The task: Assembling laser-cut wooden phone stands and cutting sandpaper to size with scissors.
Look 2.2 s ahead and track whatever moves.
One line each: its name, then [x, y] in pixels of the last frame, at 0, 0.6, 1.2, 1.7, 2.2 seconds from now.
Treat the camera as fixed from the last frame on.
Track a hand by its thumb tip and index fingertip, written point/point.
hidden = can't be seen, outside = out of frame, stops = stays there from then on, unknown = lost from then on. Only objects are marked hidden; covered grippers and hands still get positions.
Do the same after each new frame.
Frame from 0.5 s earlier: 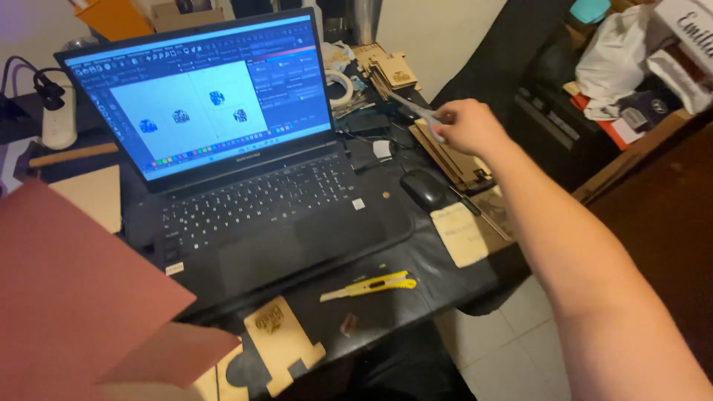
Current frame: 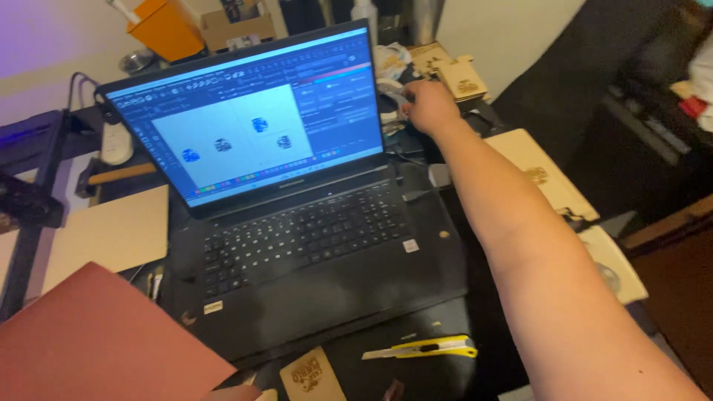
scissors with red and grey handles: [397, 96] [402, 121] stops
large reddish-brown sandpaper sheet: hidden [115, 325] outside outside [263, 393]
small reddish-brown sandpaper piece: hidden [254, 349] outside [439, 273] hidden
right hand: [404, 105]/[408, 96] [367, 310]/[321, 229] outside [438, 263]/[442, 238] [397, 331]/[383, 319]

